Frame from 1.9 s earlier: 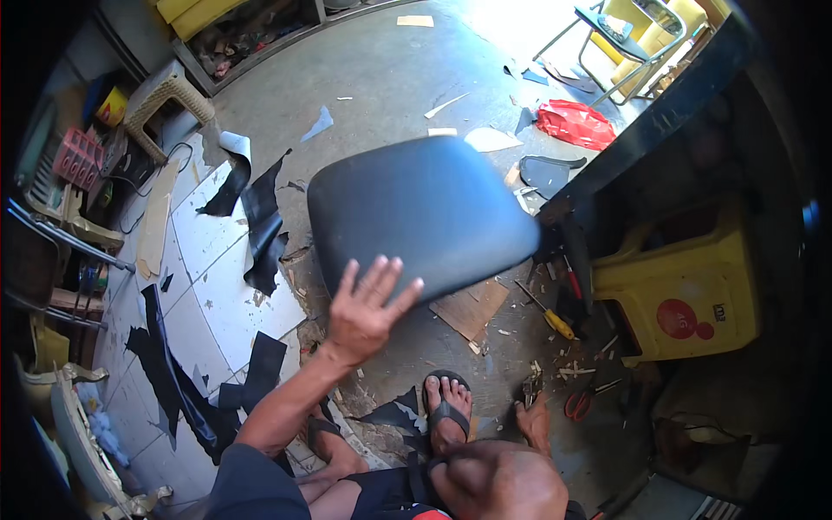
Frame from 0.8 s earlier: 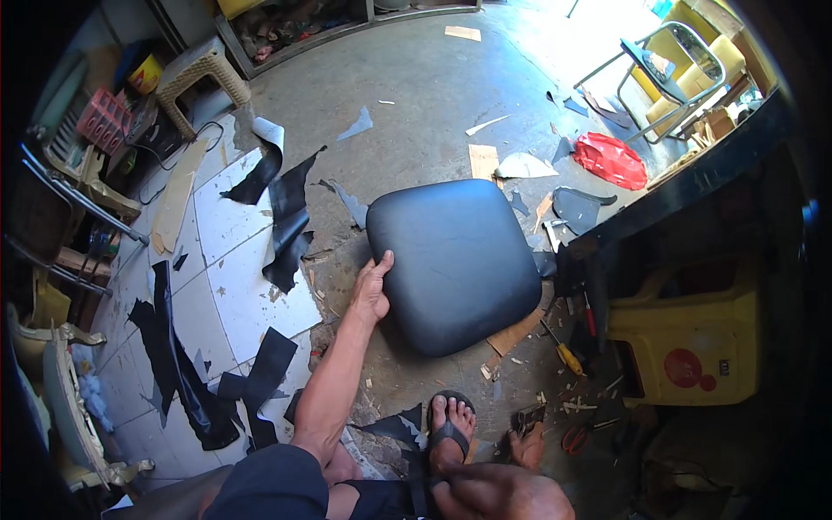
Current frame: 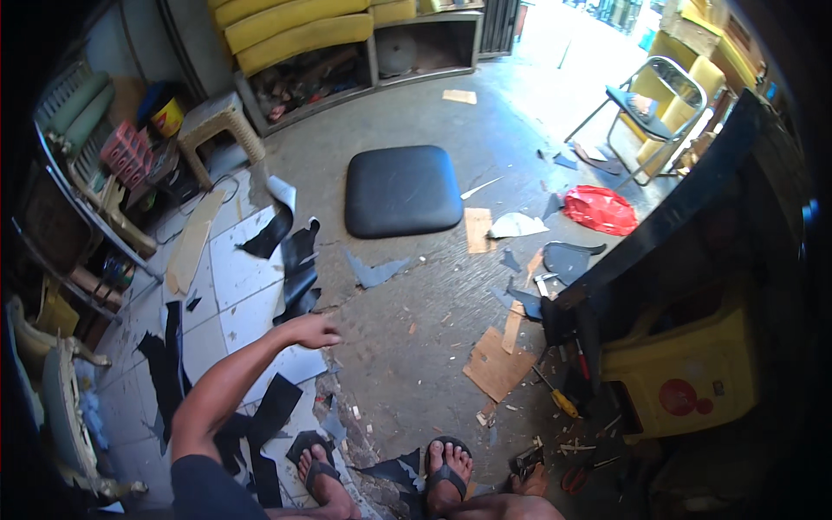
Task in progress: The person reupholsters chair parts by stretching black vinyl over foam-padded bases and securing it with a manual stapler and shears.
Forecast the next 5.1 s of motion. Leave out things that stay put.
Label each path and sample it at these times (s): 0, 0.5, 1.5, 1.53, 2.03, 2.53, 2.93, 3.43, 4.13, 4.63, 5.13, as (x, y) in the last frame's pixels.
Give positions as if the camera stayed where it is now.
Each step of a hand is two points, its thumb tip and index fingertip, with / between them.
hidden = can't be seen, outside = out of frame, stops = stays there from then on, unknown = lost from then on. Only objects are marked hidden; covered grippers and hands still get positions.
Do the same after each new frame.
oblong padded chair backrest: hidden hidden hidden hidden (423, 355) (414, 361) (382, 370) (421, 359) (441, 342) (436, 340) (442, 333)
large black vinyl sheet: (174, 364) (178, 383) (186, 412) (188, 417) (203, 413) (192, 394) (337, 393) (380, 453) stops
metal staple gun: (526, 461) (547, 466) stops
orange-handled shears: (576, 477) (576, 477) (576, 477) (576, 477) (576, 477) (576, 477) (576, 477) (576, 477) (530, 466) (490, 454) (430, 426)
left hand: (337, 341)/(337, 335) (367, 341)/(368, 343) (219, 401)/(215, 400) (219, 403)/(213, 403) (188, 412)/(189, 424) (185, 387)/(181, 383) (262, 468)/(294, 460) (369, 355)/(360, 337) (407, 414)/(415, 404) (419, 402)/(421, 397) (426, 397)/(425, 391)
right hand: (436, 452)/(453, 441) (607, 421)/(634, 399) (673, 296)/(675, 276) (640, 311)/(639, 293) (498, 390)/(488, 375) (482, 385)/(481, 375) (398, 430)/(375, 385) (407, 404)/(405, 386) (578, 469)/(582, 470) (486, 448)/(506, 436) (417, 429)/(440, 420)

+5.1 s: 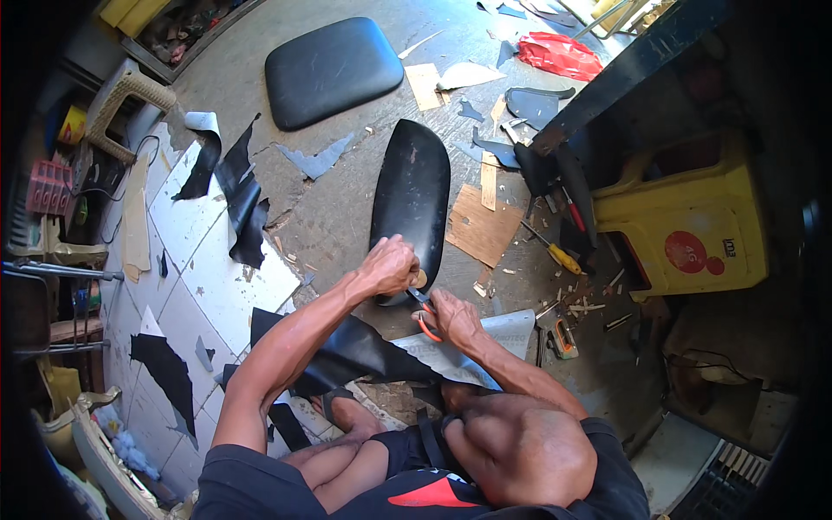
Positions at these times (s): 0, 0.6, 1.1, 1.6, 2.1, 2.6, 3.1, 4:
oblong padded chair backrest: (411, 205) (417, 211) (417, 211) (398, 226) (379, 242) (361, 257) (374, 244) (367, 254)
large black vinyl sheet: (383, 356) (383, 356) (417, 356) (412, 208) (410, 214) (378, 241) (383, 218) (386, 188)
orange-handled shears: (425, 313) (492, 299) (553, 282) stops
small black vinyl scrap: (408, 270) (370, 207) (358, 165) stops
left hand: (412, 281)/(409, 275) (378, 246)/(370, 222) (383, 366)/(379, 352) (405, 281)/(394, 244) (349, 301)/(372, 266) (307, 286)/(322, 255) (314, 273)/(313, 256) (323, 276)/(316, 246)
right hand: (412, 320)/(434, 303) (484, 297)/(496, 291) (497, 347)/(487, 340) (439, 145)/(442, 126) (445, 245)/(423, 227) (405, 245)/(375, 228) (426, 190)/(394, 191) (382, 226)/(363, 197)

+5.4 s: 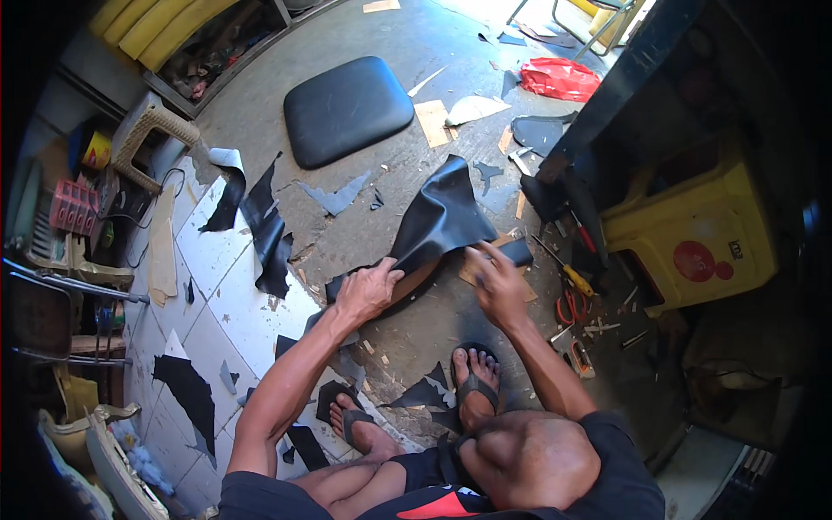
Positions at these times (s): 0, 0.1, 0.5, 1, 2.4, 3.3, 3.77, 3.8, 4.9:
oblong padded chair backrest: (416, 278) (418, 278) (417, 278) (420, 270) (409, 270) (409, 300) (416, 318) (416, 317) (421, 339)
large black vinyl sheet: (433, 234) (433, 231) (433, 228) (433, 225) (411, 219) (425, 272) (413, 304) (413, 302) (419, 331)
metal staple gun: (575, 354) (575, 354) (564, 343) (428, 285) (389, 289) (486, 320) (558, 351) stops
left hand: (398, 274)/(392, 265) (400, 273)/(388, 272) (402, 267)/(385, 274) (400, 277)/(385, 275) (372, 291)/(377, 275) (373, 341)/(384, 313) (420, 351)/(412, 315) (420, 349)/(412, 313) (416, 341)/(394, 329)
right hand: (486, 281)/(479, 254) (533, 308)/(543, 288) (558, 359)/(574, 347) (428, 308)/(438, 296) (386, 307)/(398, 296) (492, 338)/(502, 322) (442, 345)/(442, 315) (440, 340)/(440, 309) (429, 334)/(444, 312)

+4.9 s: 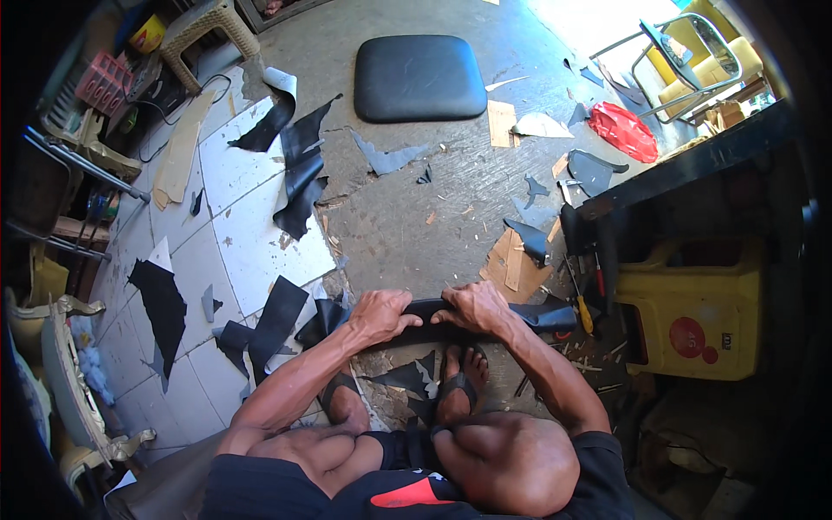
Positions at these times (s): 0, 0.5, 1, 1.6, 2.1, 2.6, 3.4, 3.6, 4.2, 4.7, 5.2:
oblong padded chair backrest: (426, 322) (462, 281) (483, 289) (482, 296) (482, 299) (481, 298) (480, 300) (480, 299) (475, 296) (458, 284) (425, 304)
large black vinyl sheet: (426, 315) (471, 304) (491, 321) (499, 321) (503, 319) (504, 317) (499, 321) (500, 321) (516, 309) (464, 272) (427, 284)
metal staple gun: (548, 373) (548, 373) (548, 373) (531, 347) (519, 333) (496, 341) (483, 344) (499, 346) (523, 373) (503, 390) (503, 390)
left hand: (421, 323)/(402, 305) (461, 320)/(470, 291) (488, 331)/(472, 295) (485, 326)/(478, 298) (484, 329)/(476, 297) (469, 338)/(470, 301) (463, 332)/(467, 301) (464, 335)/(468, 304) (483, 340)/(493, 309) (425, 293)/(434, 271) (435, 250)/(437, 234)
right hand: (436, 320)/(455, 303) (489, 302)/(484, 287) (497, 335)/(506, 314) (525, 366)/(531, 360) (509, 344)/(518, 347) (493, 356)/(503, 354) (479, 359)/(490, 356) (491, 364)/(500, 360) (507, 386)/(524, 373) (497, 245)/(509, 222) (444, 240)/(444, 214)

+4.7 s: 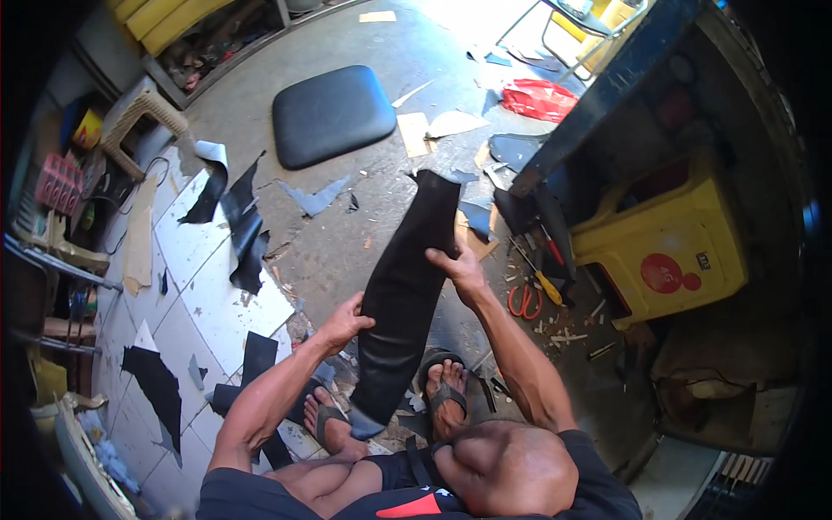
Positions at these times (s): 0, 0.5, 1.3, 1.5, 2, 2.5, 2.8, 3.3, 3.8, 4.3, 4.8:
oblong padded chair backrest: (406, 299) (377, 326) (370, 315) (369, 316) (378, 334) (373, 332) (404, 325) (373, 279) (360, 287) (373, 287) (361, 265)
large black vinyl sheet: (408, 286) (373, 306) (364, 292) (363, 293) (376, 325) (371, 322) (436, 304) (418, 343) (404, 359) (419, 378) (428, 295)
metal staple gun: (491, 387) (491, 387) (491, 387) (491, 387) (491, 387) (484, 367) (487, 378) (498, 424) (483, 441) (519, 390) (492, 354)
left hand: (377, 316)/(382, 293) (368, 273)/(370, 258) (328, 236)/(328, 238) (321, 232)/(316, 244) (358, 294)/(358, 276) (352, 300)/(349, 290) (398, 336)/(412, 312) (398, 397)/(416, 385) (386, 411)/(404, 398) (359, 475)/(392, 441) (467, 414)/(446, 391)
right hand: (428, 251)/(438, 226) (374, 262)/(373, 238) (364, 249)/(370, 242) (352, 254)/(354, 250) (359, 291)/(364, 290) (481, 350)/(493, 345) (491, 391)/(502, 369) (504, 463)/(525, 441) (499, 467)/(509, 437) (476, 427)/(493, 370) (455, 403)/(486, 364)

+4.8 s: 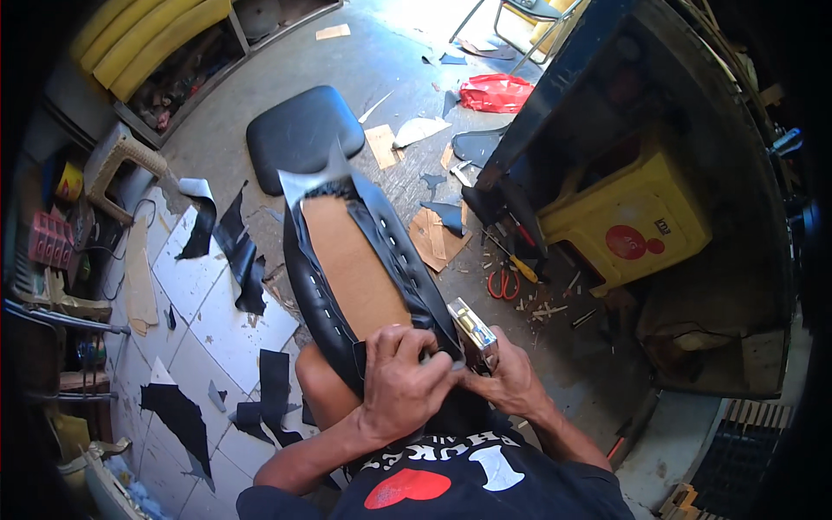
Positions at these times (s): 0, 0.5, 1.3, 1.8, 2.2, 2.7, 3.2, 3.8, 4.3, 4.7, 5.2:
oblong padded chair backrest: (359, 276) (359, 273) (342, 280) (344, 283) (348, 283) (349, 284) (358, 297) (352, 308) (359, 296) stops
large black vinyl sheet: (416, 292) (413, 293) (399, 296) (402, 295) (407, 294) (410, 291) (415, 304) (397, 306) (411, 298) (410, 293) (411, 289)
metal staple gun: (473, 333) (478, 367) (447, 372) (447, 388) (446, 398) (460, 391) (481, 385) (446, 349) (469, 366) (448, 358) (450, 375)
left hand: (462, 384)/(441, 367) (424, 364)/(415, 370) (416, 367)/(409, 354) (412, 364)/(407, 352) (413, 361)/(411, 347) (418, 361)/(417, 351) (407, 362)/(406, 344) (420, 374)/(398, 349) (428, 387)/(420, 387) (425, 380)/(417, 377) (422, 379)/(416, 373)
right hand: (451, 378)/(472, 342) (488, 391)/(498, 366) (466, 390)/(477, 365) (463, 404)/(475, 377) (460, 416)/(475, 392) (474, 411)/(488, 385) (493, 396)/(497, 372) (443, 375)/(444, 346) (485, 383)/(493, 359) (478, 364)/(489, 339) (476, 384)/(485, 352)

